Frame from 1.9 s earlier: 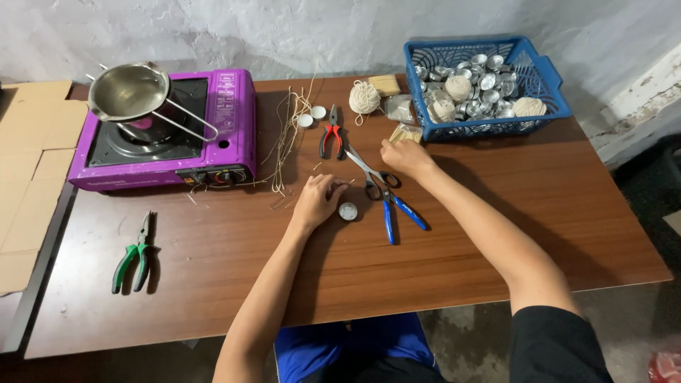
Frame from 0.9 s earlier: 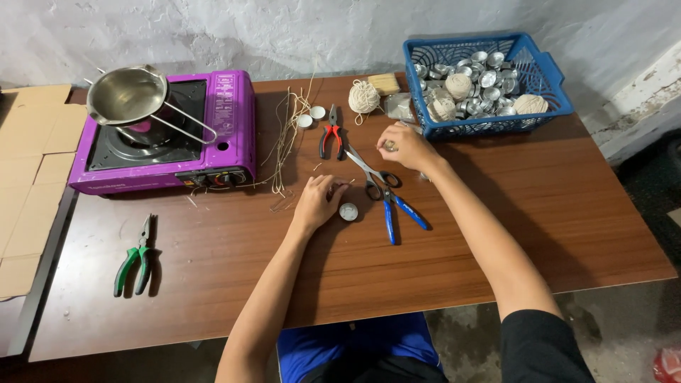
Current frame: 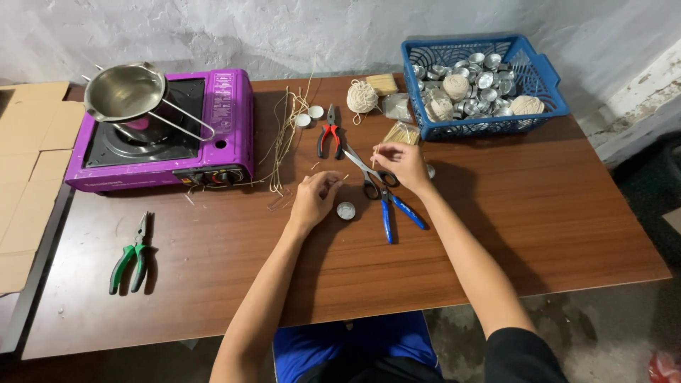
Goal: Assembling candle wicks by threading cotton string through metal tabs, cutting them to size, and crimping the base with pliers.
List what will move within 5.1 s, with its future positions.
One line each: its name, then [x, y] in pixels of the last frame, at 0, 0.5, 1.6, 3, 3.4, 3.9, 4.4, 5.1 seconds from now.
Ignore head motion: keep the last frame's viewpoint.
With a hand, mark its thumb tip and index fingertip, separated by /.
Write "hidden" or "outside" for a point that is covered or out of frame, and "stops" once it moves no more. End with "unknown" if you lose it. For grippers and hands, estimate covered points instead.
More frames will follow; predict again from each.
pair of wooden toothpicks: [373, 161] [354, 171] [346, 172] [342, 177] [341, 178] [335, 184] stops
cut length of cotton wick: [342, 180] [347, 182] [346, 187] [337, 191] [337, 192] [329, 192] [323, 192] [323, 191]
left hand: [342, 184]/[341, 177] [352, 186]/[349, 174] [350, 182]/[350, 178] [344, 185]/[341, 180] [344, 185]/[341, 181] [327, 183]/[325, 177] [303, 187]/[305, 179] [313, 167]/[304, 165]
right hand: [371, 157]/[374, 148] [349, 176]/[353, 167] [348, 187]/[348, 174] [349, 185]/[345, 180] [348, 184]/[344, 180] [345, 189]/[342, 188] stops

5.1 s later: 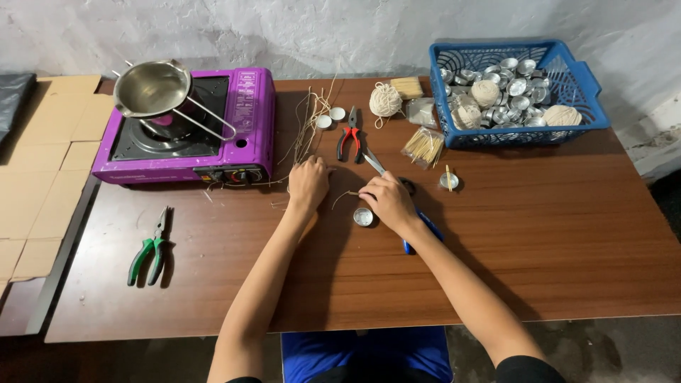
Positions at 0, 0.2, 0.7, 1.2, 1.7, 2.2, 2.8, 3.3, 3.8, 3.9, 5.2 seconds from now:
blue-handled cutters: [417, 232] [417, 232] [417, 232] [417, 232] [417, 232] [417, 232] [417, 232] [417, 232] [417, 232] [417, 232] [381, 191]
cut length of cotton wick: [339, 198] [340, 196] [329, 184] [318, 172] stops
thin metal wire: hidden hidden hidden hidden hidden [318, 190] [363, 185] [359, 183] [352, 179] [352, 179] [354, 185]
left hand: [331, 171]/[321, 169] [337, 179]/[328, 179] [325, 183]/[323, 180] [339, 199]/[332, 195] [286, 213]/[279, 198] [318, 197]/[312, 191] [362, 186]/[363, 178] [361, 198]/[356, 183] [355, 193]/[347, 180] [355, 194]/[348, 181] [361, 196]/[357, 182]
right hand: [362, 196]/[361, 193] [367, 194]/[367, 191] [366, 194]/[367, 193] [376, 183]/[377, 181] [393, 179]/[393, 177] [367, 188]/[366, 182] [370, 181]/[369, 178] [370, 183]/[368, 180] [399, 220]/[418, 209] [398, 232]/[426, 212] [381, 205]/[383, 199]

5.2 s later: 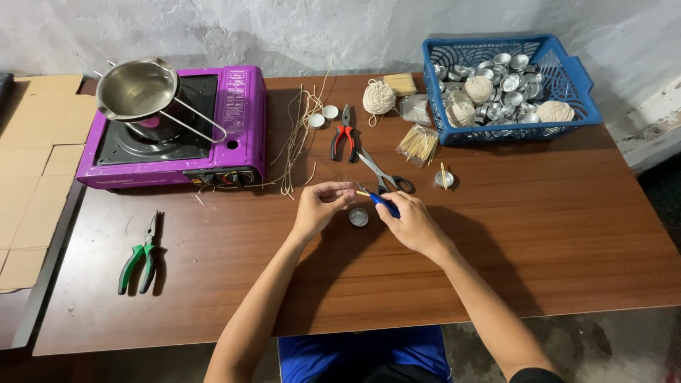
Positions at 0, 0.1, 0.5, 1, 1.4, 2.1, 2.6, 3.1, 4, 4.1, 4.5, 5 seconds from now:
blue-handled cutters: [385, 204] [385, 204] [387, 207] [385, 208] [385, 209] [382, 213] [380, 215] [380, 218] [389, 221] [393, 224] [402, 228] [417, 235]
thin metal wire: [350, 185] [350, 186] [349, 185] [349, 186] [351, 186] [353, 185] [353, 185] [355, 188] [340, 186] [333, 186] hidden hidden
left hand: [357, 197]/[353, 182] [358, 198]/[352, 183] [354, 198]/[349, 183] [355, 200]/[352, 185] [356, 200]/[352, 186] [357, 200]/[352, 187] [357, 201]/[353, 189] [358, 205]/[354, 193] [345, 201]/[342, 186] [336, 197]/[331, 181] [323, 199]/[309, 179] [321, 199]/[309, 178]
right hand: [378, 206]/[379, 198] [379, 206]/[381, 199] [380, 207]/[382, 200] [377, 206]/[379, 204] [378, 209]/[379, 207] [376, 213]/[377, 212] [376, 215]/[377, 214] [379, 221]/[380, 223] [386, 220]/[390, 219] [391, 224]/[396, 220] [400, 230]/[406, 216] [409, 237]/[411, 212]

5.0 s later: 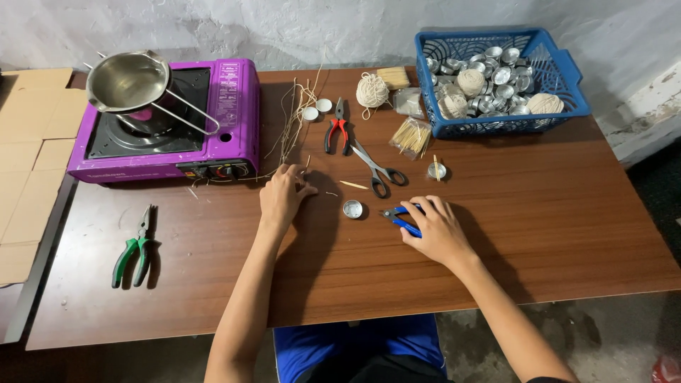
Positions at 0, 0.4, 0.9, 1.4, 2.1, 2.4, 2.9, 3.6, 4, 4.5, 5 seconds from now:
left hand: [314, 192]/[303, 171] [316, 188]/[312, 175] [316, 184]/[314, 177] [316, 183]/[311, 178] [316, 184]/[315, 176] [317, 185]/[311, 181] [299, 172]/[297, 162] [351, 202]/[352, 190] [335, 188]/[335, 180] [320, 183]/[324, 173] [331, 188]/[331, 180]
right hand: [402, 229]/[404, 205] [380, 216]/[380, 207] [376, 211]/[381, 211] [372, 209]/[362, 199] [373, 211]/[375, 208] [380, 206]/[386, 212] [378, 208]/[384, 206] [367, 202]/[370, 201] [380, 207]/[381, 208] [383, 204]/[386, 211] [377, 201]/[381, 204]

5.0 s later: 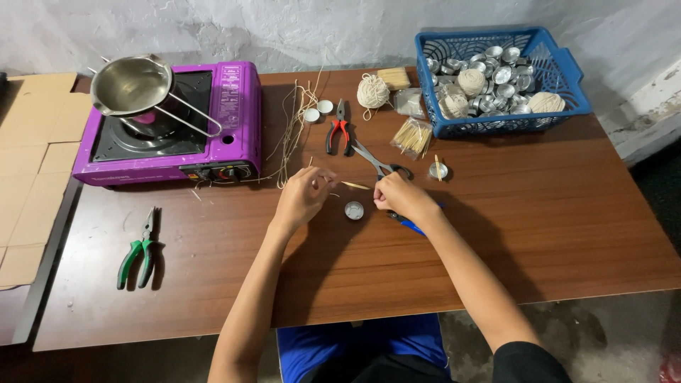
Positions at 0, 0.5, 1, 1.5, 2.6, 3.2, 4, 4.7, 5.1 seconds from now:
aluminium tealight cup: [354, 211] [354, 211] [354, 211] [354, 211] [354, 211] [355, 211] [339, 214] stops
left hand: [333, 187]/[333, 179] [332, 184]/[332, 176] [333, 185]/[332, 177] [330, 184]/[331, 175] [337, 189]/[337, 181] [350, 211]/[346, 193] [360, 205]/[355, 190] [361, 189]/[362, 181] [364, 206]/[360, 193]

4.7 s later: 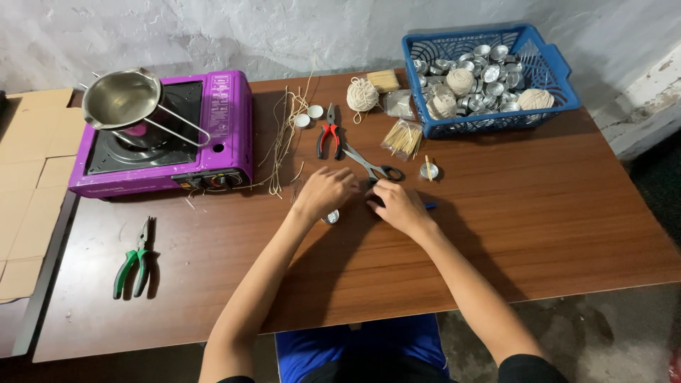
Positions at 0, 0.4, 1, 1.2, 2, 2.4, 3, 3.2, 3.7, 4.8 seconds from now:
left hand: [353, 191]/[353, 183] [356, 207]/[352, 194] [355, 205]/[347, 198] [353, 203]/[348, 199] [339, 197]/[336, 194] [330, 198]/[334, 193] [330, 188]/[330, 183] [327, 183]/[328, 179] [328, 182]/[329, 176] [336, 181]/[336, 178]
right hand: [369, 204]/[375, 201] [376, 205]/[375, 206] [383, 214]/[381, 219] [374, 212]/[376, 206] [355, 187]/[352, 189] [356, 183]/[359, 184] [352, 184]/[352, 178] [356, 187]/[351, 184] [349, 201]/[354, 193] [343, 193]/[340, 182]

